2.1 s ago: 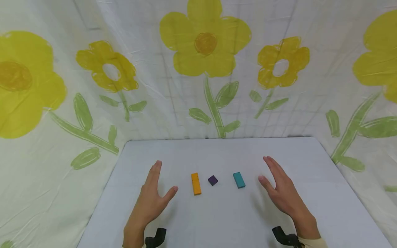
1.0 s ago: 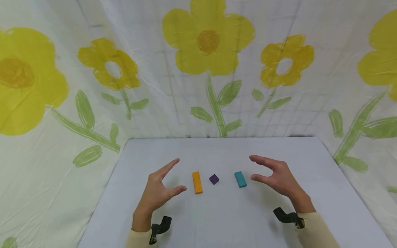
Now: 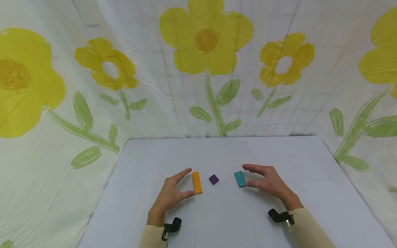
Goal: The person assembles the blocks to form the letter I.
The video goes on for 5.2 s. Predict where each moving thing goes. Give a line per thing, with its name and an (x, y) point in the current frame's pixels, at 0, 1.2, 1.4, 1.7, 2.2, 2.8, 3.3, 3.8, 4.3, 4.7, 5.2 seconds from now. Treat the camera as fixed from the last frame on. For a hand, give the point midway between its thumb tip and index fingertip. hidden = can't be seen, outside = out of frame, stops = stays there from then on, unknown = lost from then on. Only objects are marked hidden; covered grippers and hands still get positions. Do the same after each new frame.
long orange block: (197, 183) (197, 182) (197, 182) (197, 182) (197, 182) (197, 183) (201, 185) (207, 190) (212, 194) (213, 197) (213, 197)
teal rectangular block: (240, 179) (240, 179) (240, 179) (239, 179) (240, 179) (240, 179) (240, 181) (240, 182) (239, 184) (238, 190) (236, 195)
left hand: (191, 181) (193, 182) (194, 182) (194, 183) (194, 183) (194, 183) (198, 186) (204, 191) (210, 194) stops
right hand: (242, 176) (238, 178) (238, 179) (238, 179) (238, 178) (238, 178) (239, 180) (239, 182) (238, 184) (237, 189) (234, 193)

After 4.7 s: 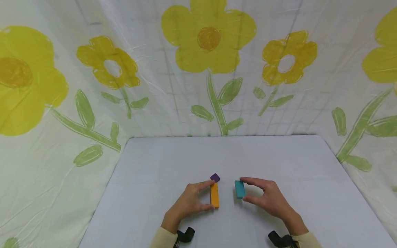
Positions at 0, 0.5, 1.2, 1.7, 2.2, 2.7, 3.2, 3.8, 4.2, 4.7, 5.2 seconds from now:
teal rectangular block: (240, 189) (237, 194) (231, 202) (227, 206) (224, 212) (223, 214) (221, 220) (219, 222) stops
right hand: (238, 188) (236, 192) (230, 200) (226, 205) (223, 211) (221, 214) (218, 220) (216, 222) (218, 221) (217, 225) (215, 225)

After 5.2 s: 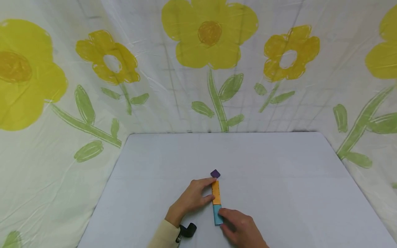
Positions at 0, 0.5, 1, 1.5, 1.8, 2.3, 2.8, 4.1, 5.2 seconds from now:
right hand: (216, 221) (215, 221) (215, 220) (215, 220) (215, 220) (215, 219) (215, 219) (214, 171) (213, 172)

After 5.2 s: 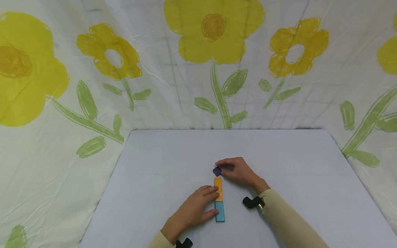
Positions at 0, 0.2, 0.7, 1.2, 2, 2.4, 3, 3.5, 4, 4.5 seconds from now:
right hand: (216, 170) (216, 169) (216, 170) (217, 171) (217, 171) (217, 171) (218, 171) (223, 171) (227, 172) (227, 172)

